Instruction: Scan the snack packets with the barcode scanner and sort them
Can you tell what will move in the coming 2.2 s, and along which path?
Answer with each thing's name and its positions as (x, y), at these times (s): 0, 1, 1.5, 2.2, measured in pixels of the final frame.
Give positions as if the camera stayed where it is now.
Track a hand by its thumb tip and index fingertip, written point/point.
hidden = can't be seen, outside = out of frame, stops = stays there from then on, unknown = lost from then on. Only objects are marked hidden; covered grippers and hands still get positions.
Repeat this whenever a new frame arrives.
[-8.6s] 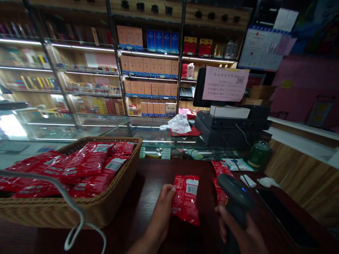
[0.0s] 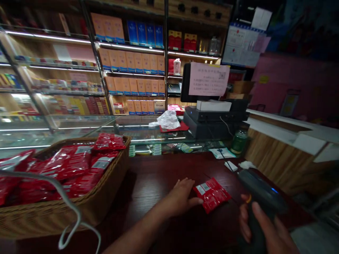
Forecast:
black handheld barcode scanner: (262, 196) (215, 196) (210, 193) (203, 189)
red snack packet: (212, 195) (171, 219) (167, 207) (156, 219)
left hand: (202, 202)/(197, 184) (167, 211)/(159, 202) (159, 212)/(160, 202) (155, 201)/(159, 200)
right hand: (250, 201)/(240, 204) (197, 209)/(200, 207) unknown

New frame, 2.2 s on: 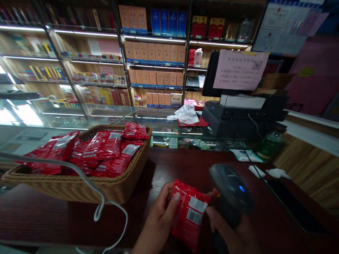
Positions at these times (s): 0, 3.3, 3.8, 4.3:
black handheld barcode scanner: (231, 190) hidden hidden (231, 178)
red snack packet: (136, 131) (136, 131) (138, 129) (197, 201)
red snack packet: (188, 213) hidden hidden (80, 136)
left hand: (180, 192)/(181, 191) (126, 131)/(123, 132) (136, 119)/(133, 112) (186, 189)/(182, 163)

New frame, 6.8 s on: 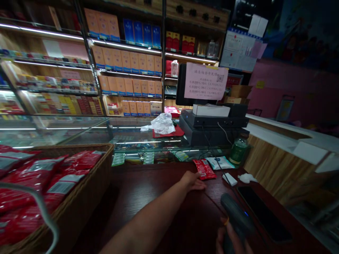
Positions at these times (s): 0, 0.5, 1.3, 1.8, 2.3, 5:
red snack packet: hidden hidden outside outside outside (170, 194)
left hand: (205, 171)/(205, 174) (78, 145)/(78, 137) outside (138, 237)/(135, 252) outside outside

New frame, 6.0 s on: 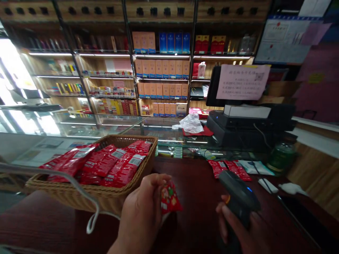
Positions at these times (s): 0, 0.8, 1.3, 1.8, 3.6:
black handheld barcode scanner: (239, 195) (224, 196) (230, 192) (232, 189) (227, 201)
red snack packet: (169, 198) (180, 221) (196, 229) (197, 226) (193, 173)
left hand: (161, 182)/(163, 180) (180, 216)/(185, 205) (196, 236)/(198, 223) (186, 218)/(194, 226) (187, 185)/(184, 186)
right hand: (220, 199)/(217, 198) (211, 206)/(212, 202) (212, 202)/(216, 196) (213, 200)/(218, 192) (225, 209)/(218, 225)

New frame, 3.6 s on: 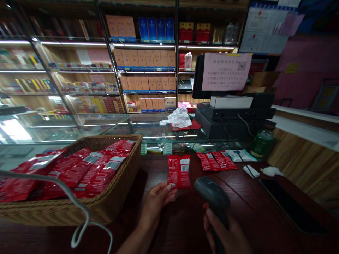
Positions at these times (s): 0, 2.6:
red snack packet: (179, 171) (185, 167)
red snack packet: (29, 173) (182, 224)
left hand: (173, 185)/(171, 186) (164, 211)/(163, 220)
right hand: (209, 206)/(204, 221) (196, 210)/(200, 202)

